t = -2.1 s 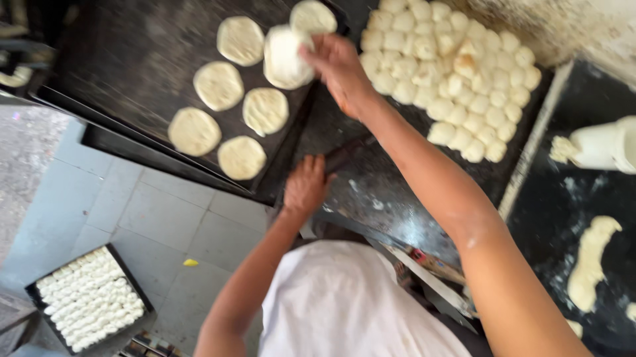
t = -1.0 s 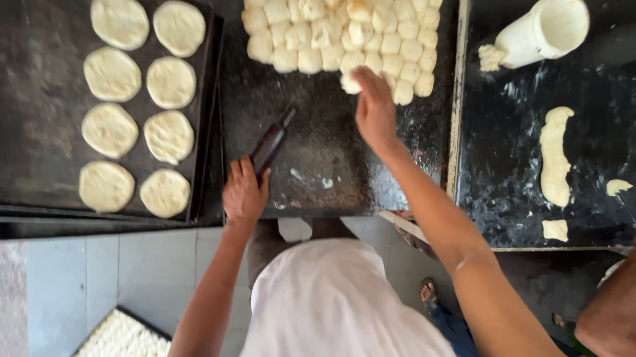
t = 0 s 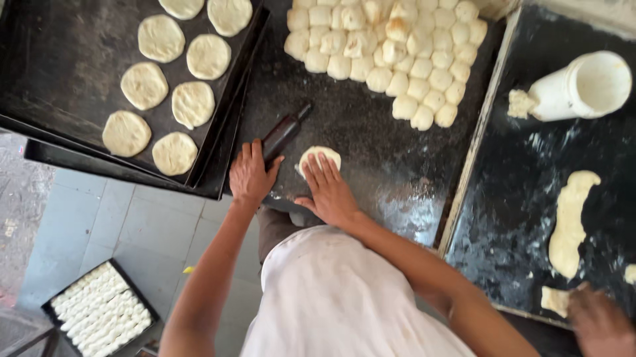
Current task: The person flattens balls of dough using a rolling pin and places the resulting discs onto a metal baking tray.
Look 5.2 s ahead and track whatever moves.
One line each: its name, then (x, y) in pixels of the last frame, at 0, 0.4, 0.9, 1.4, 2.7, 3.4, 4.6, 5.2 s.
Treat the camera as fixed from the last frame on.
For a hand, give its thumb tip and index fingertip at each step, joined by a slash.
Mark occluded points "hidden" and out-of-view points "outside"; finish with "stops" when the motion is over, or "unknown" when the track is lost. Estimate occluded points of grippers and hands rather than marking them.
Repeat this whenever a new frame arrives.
dark wooden rolling pin: (279, 136) (308, 162) (305, 145) (257, 134) (267, 137) (275, 135) (305, 131) (266, 131)
piece of dough: (320, 162) (316, 156) (311, 156) (298, 164) (65, 109) stops
piece of dough: (404, 107) (404, 107) (404, 107) (404, 107) (401, 97) (329, 115) (311, 140) (302, 155)
left hand: (281, 152)/(257, 136) (303, 177)/(290, 153) (302, 144)/(281, 119) (260, 152)/(240, 139) (260, 158)/(244, 138) (273, 158)/(253, 141) (298, 136)/(277, 112) (263, 154)/(246, 136)
right hand: (295, 193)/(303, 155) (333, 142)/(332, 138) (331, 114)/(329, 106) (291, 159)/(295, 155) (383, 106)/(396, 83) (332, 123)/(324, 116) (329, 98)/(326, 89) (282, 148)/(288, 146)

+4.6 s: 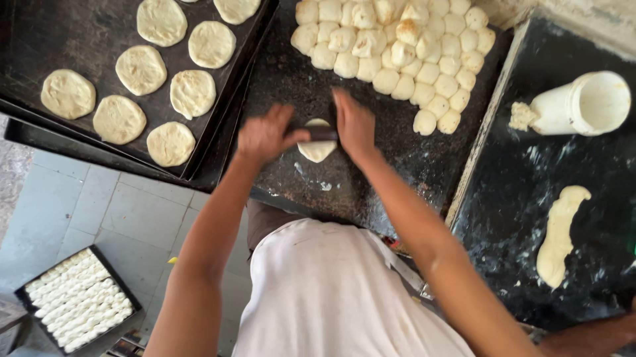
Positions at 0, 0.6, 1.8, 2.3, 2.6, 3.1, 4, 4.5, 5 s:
dark wooden rolling pin: (314, 133) (274, 130) (282, 133) (288, 127) (284, 131) (285, 135) (315, 156) (277, 126) hidden
piece of dough: (317, 142) (304, 155) (90, 43) stops
piece of dough: (424, 122) (424, 122) (424, 122) (345, 147) (341, 113) (328, 161) (323, 152) (304, 156) outside
left hand: (306, 137)/(287, 112) (269, 152)/(254, 133) (271, 156)/(258, 132) (279, 154)/(262, 134) (277, 155)/(260, 134) (284, 156)/(263, 135) (309, 168)/(296, 143) (274, 151)/(259, 136) (279, 148)/(265, 130)
right hand: (340, 103)/(337, 94) (289, 148)/(295, 146) (373, 117)/(381, 107) (343, 163)/(351, 140) (346, 126)/(336, 115) (300, 196)/(317, 155) (345, 133)/(347, 131) (284, 144)/(282, 141) outside

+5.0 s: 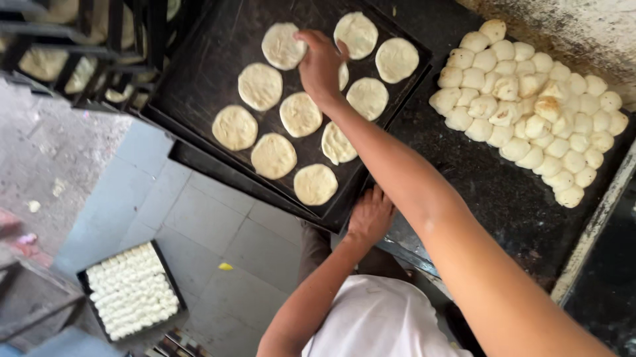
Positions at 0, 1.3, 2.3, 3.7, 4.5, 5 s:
dark wooden rolling pin: hidden (412, 191) (442, 206) (401, 203) (416, 189) (414, 190)
piece of dough: (500, 135) (466, 179) (435, 216) (318, 13) stops
piece of dough: hidden (457, 130) (457, 130) (457, 130) (462, 209) (436, 207)
left hand: (396, 207)/(386, 187) (404, 211)/(389, 191) (439, 208)/(419, 184) (398, 210)/(388, 187) (409, 209)/(394, 192) (410, 211)/(393, 197)
right hand: (309, 51)/(290, 46) (464, 196)/(460, 181) (471, 183)/(470, 180) (358, 41)/(349, 46) (479, 234)/(486, 214) (441, 226)/(443, 204)

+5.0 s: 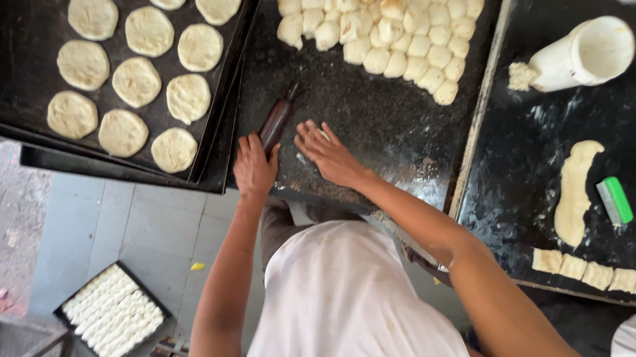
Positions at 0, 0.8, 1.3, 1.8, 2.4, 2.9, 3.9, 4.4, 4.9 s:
dark wooden rolling pin: (274, 123) (308, 168) (306, 167) (255, 127) (261, 122) (266, 118) (270, 125) (298, 138) (301, 166)
piece of dough: (318, 135) (317, 151) (314, 145) (279, 161) (28, 103) stops
piece of dough: (290, 31) (290, 31) (290, 31) (290, 31) (290, 31) (281, 23) (311, 141) (312, 150) (308, 145)
left hand: (279, 146)/(256, 137) (306, 179)/(291, 156) (302, 178)/(290, 152) (260, 154)/(241, 137) (283, 155)/(280, 143) (263, 148)/(244, 125) (268, 150)/(247, 131) (292, 150)/(276, 128) (294, 173)/(282, 146)
right hand: (313, 150)/(303, 126) (333, 137)/(332, 133) (336, 137)/(335, 128) (251, 152)/(251, 152) (12, 87)/(4, 102) (282, 20)/(261, 4) (302, 164)/(309, 117) (325, 114)/(322, 110) (327, 139)/(328, 127)

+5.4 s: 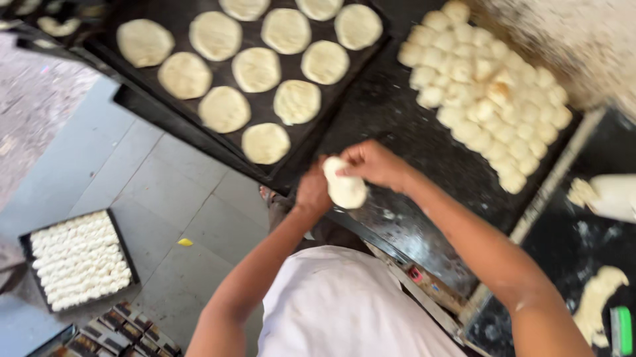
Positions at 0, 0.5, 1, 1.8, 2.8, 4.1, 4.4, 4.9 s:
dark wooden rolling pin: (378, 191) (377, 178) (376, 165) (379, 161) (398, 171) hidden (369, 162) (374, 160)
piece of dough: (344, 183) outside (194, 13) stops
piece of dough: (430, 96) (430, 96) (447, 104) (401, 153) (378, 187) hidden outside outside
left hand: (337, 180)/(334, 158) (344, 184)/(344, 174) (358, 184)/(351, 160) (367, 182)/(355, 161) (395, 175)/(376, 151) (356, 177)/(351, 158) (358, 181)/(349, 159) (365, 178)/(350, 159)
right hand: (336, 172)/(336, 169) (168, 2)/(171, 5) (440, 114)/(451, 100) (421, 176)/(414, 159) (426, 151)/(425, 151) unknown

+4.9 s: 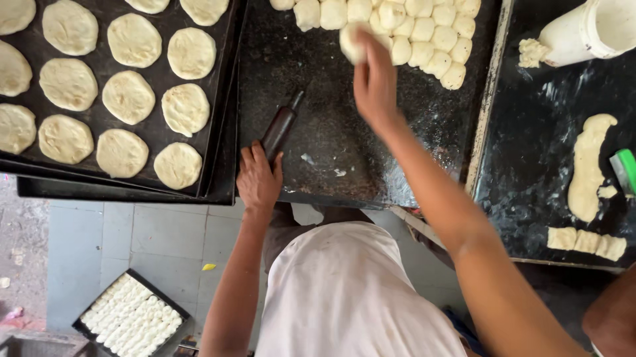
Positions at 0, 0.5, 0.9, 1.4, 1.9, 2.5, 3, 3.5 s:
dark wooden rolling pin: (278, 131) (278, 132) (279, 130) (319, 132) (276, 134) (281, 129) (282, 140) (287, 175)
dark metal baking tray: (104, 79) (104, 79) (104, 79) (104, 79) (104, 79) (104, 79) (104, 79) (118, 106)
piece of dough: (355, 41) (323, 92) (330, 144) (326, 150) (321, 143) outside (7, 6) (3, 15)
left hand: (280, 154)/(254, 143) (283, 153)/(256, 143) (289, 147)/(257, 137) (315, 131)/(289, 116) (285, 154)/(262, 148) (287, 153)/(264, 136) (280, 173)/(267, 140) (140, 209)/(108, 218)
right hand: (361, 62)/(353, 41) (333, 109)/(321, 95) (310, 181)/(315, 138) (334, 87)/(335, 85) (325, 134)/(327, 122) outside (179, 84)/(177, 84) (293, 169)/(289, 152)

